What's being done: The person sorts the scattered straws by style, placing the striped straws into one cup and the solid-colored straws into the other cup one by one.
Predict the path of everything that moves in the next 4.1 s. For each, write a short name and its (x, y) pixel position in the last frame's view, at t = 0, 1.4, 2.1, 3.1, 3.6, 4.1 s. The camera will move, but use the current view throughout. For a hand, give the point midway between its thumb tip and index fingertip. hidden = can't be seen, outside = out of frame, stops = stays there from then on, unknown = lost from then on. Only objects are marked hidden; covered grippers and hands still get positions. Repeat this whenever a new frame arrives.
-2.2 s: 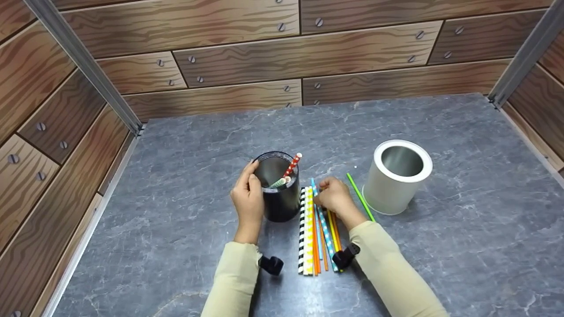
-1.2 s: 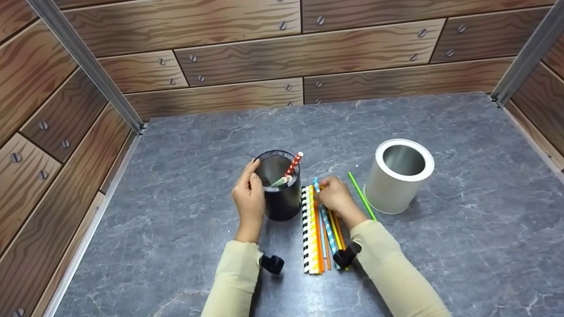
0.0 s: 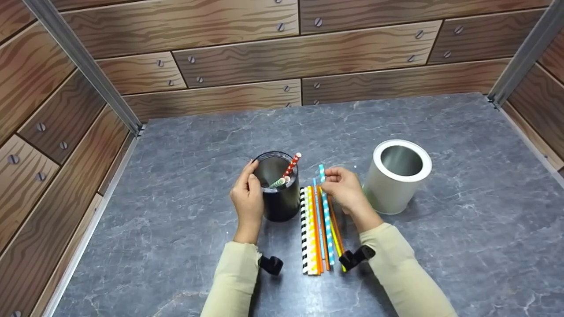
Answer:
blue and white striped straw: (327, 216) (327, 183) (342, 172) (304, 180) (293, 179) (286, 178)
right hand: (331, 184) (349, 168) (372, 171) (327, 187) (313, 188) (304, 184)

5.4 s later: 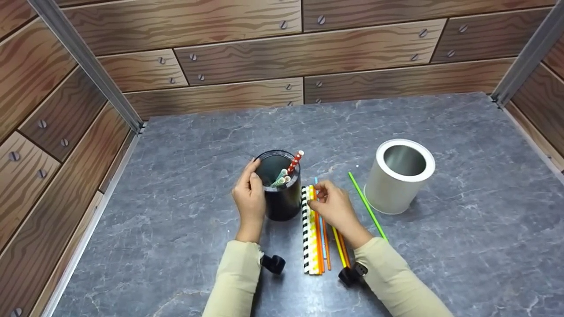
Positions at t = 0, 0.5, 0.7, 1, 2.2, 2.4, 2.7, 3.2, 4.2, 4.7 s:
yellow and white striped straw: (314, 230) (314, 230) (314, 230) (310, 230) (310, 228) (309, 228) (309, 226) (313, 224) (314, 216) (315, 210)
right hand: (320, 198) (320, 203) (319, 204) (317, 208) (315, 202) (315, 201) (316, 202) (319, 199) (322, 187) (326, 181)

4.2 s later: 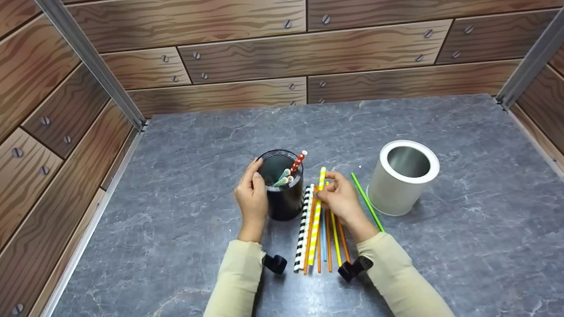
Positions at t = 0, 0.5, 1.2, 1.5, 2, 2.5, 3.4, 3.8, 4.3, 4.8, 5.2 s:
yellow and white striped straw: (316, 217) (318, 211) (328, 197) (335, 189) (347, 177) (351, 174) (321, 181) (305, 181) (297, 180) (285, 177) (285, 177)
right hand: (325, 188) (329, 182) (344, 171) (354, 165) (373, 163) (380, 171) (338, 185) (320, 188) (312, 187) (315, 188) (315, 191)

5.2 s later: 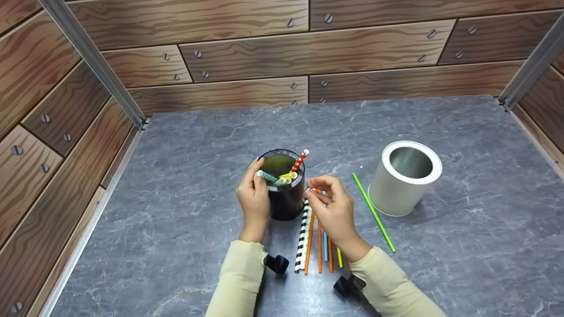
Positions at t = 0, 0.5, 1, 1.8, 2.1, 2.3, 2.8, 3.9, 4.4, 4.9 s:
white straw with pale green pattern: (308, 228) (308, 228) (308, 228) (307, 227) (304, 227) (305, 226) (310, 227) (315, 220) (317, 212) (318, 206)
right hand: (317, 191) (314, 197) (316, 200) (316, 203) (315, 203) (315, 202) (316, 202) (322, 196) (329, 191) (331, 188)

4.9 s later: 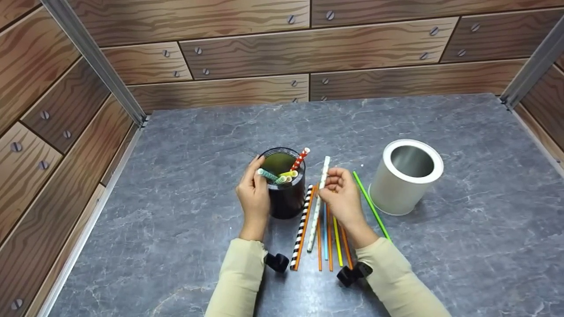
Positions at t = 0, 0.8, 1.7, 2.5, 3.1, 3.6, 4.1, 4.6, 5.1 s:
white straw with pale green pattern: (318, 204) (322, 190) (342, 178) (348, 176) (334, 177) (322, 174) (305, 172) (299, 175) (287, 180)
right hand: (331, 187) (337, 180) (362, 175) (369, 177) (353, 180) (341, 179) (323, 177) (318, 178) (319, 185)

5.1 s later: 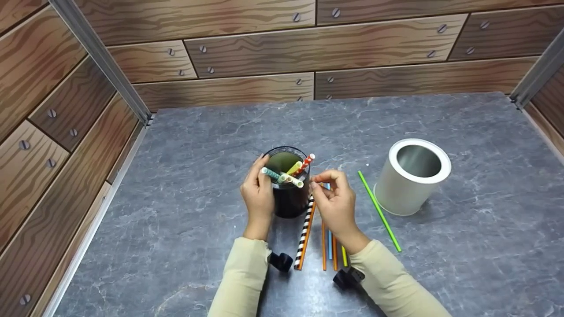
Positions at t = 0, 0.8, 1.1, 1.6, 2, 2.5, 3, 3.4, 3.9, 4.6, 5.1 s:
black and white striped straw: (305, 227) (305, 226) (304, 225) (304, 225) (306, 224) (305, 223) (307, 220) (309, 218) (315, 207) (327, 185) (333, 167)
right hand: (323, 185) (316, 205) (315, 204) (317, 201) (318, 199) (318, 198) (320, 195) (320, 192) (326, 182) (343, 161) (355, 147)

